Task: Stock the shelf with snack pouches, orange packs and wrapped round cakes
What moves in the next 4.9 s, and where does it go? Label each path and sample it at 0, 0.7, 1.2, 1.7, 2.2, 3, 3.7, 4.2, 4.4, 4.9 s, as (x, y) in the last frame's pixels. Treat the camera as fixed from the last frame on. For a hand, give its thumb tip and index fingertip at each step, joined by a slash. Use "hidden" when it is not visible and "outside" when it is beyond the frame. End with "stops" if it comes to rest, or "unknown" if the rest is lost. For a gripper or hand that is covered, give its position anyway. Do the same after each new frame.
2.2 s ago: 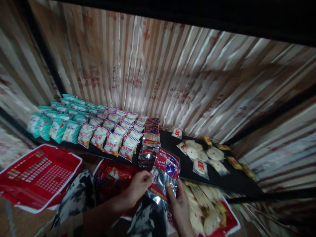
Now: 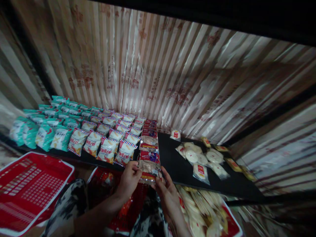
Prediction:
red and silver snack pouch: (149, 167) (151, 169) (151, 170) (150, 169) (151, 169) (150, 169) (154, 163) (157, 158) (156, 159) (151, 155)
left hand: (143, 169)/(140, 166) (155, 155)/(159, 143) (154, 151)/(158, 147) (155, 149)/(160, 146) (156, 151)/(158, 149) (157, 148)/(156, 148) (156, 138)/(157, 139) (153, 132)/(155, 133) stops
right hand: (158, 175)/(161, 167) (159, 176)/(161, 166) (159, 177)/(161, 167) (159, 177)/(161, 168) (159, 176)/(161, 167) (158, 177)/(160, 167) (162, 172)/(165, 160) (166, 168)/(167, 159) (163, 168)/(162, 159) (157, 163)/(157, 154)

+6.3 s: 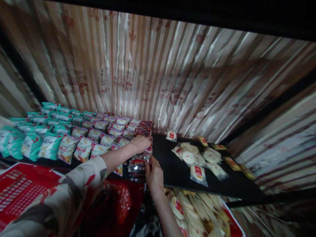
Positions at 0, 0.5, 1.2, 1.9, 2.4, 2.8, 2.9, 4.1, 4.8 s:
red and silver snack pouch: (142, 152) (143, 151) (142, 144) (141, 141) stops
left hand: (148, 143)/(148, 145) (150, 150)/(149, 149) (142, 149)/(144, 148) (142, 172)/(144, 158) (138, 167)/(146, 159) (138, 166)/(146, 159) (138, 166)/(145, 160) (138, 167)/(146, 160) (136, 167)/(142, 158)
right hand: (149, 162)/(148, 155) (146, 164)/(148, 157) (154, 168)/(152, 158) (135, 144)/(134, 138) (135, 146)/(134, 142) (135, 144)/(134, 142) (136, 144)/(135, 140) (136, 147)/(135, 142) (135, 142)/(137, 140)

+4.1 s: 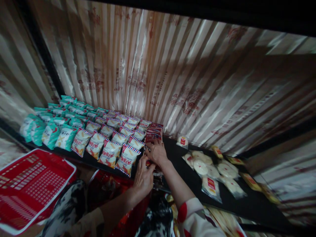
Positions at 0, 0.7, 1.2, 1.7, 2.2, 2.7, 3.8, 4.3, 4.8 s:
left hand: (149, 171)/(157, 164) (146, 171)/(153, 162) (145, 172)/(151, 163) (134, 184)/(142, 173) (141, 176)/(141, 164) (140, 171)/(140, 163) (145, 166)/(143, 160) (145, 153)/(143, 149) (155, 146)/(150, 143)
right hand: (146, 149)/(146, 145) (146, 145)/(148, 142) (150, 145)/(150, 142) (154, 187)/(152, 175) (151, 158)/(150, 151) (147, 152)/(148, 144) (152, 154)/(153, 147) stops

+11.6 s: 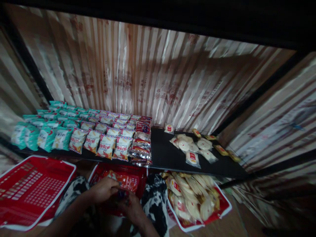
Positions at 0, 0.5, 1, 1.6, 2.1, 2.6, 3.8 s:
red and silver snack pouch: (121, 196) (144, 172) (148, 163) (146, 135) (143, 134) (142, 135) (143, 130)
right hand: (119, 204)/(119, 194) (144, 180)/(141, 177) (152, 167)/(153, 160) (151, 137)/(156, 131) (147, 135)/(147, 131) (146, 139)/(146, 135) (137, 129)/(137, 129)

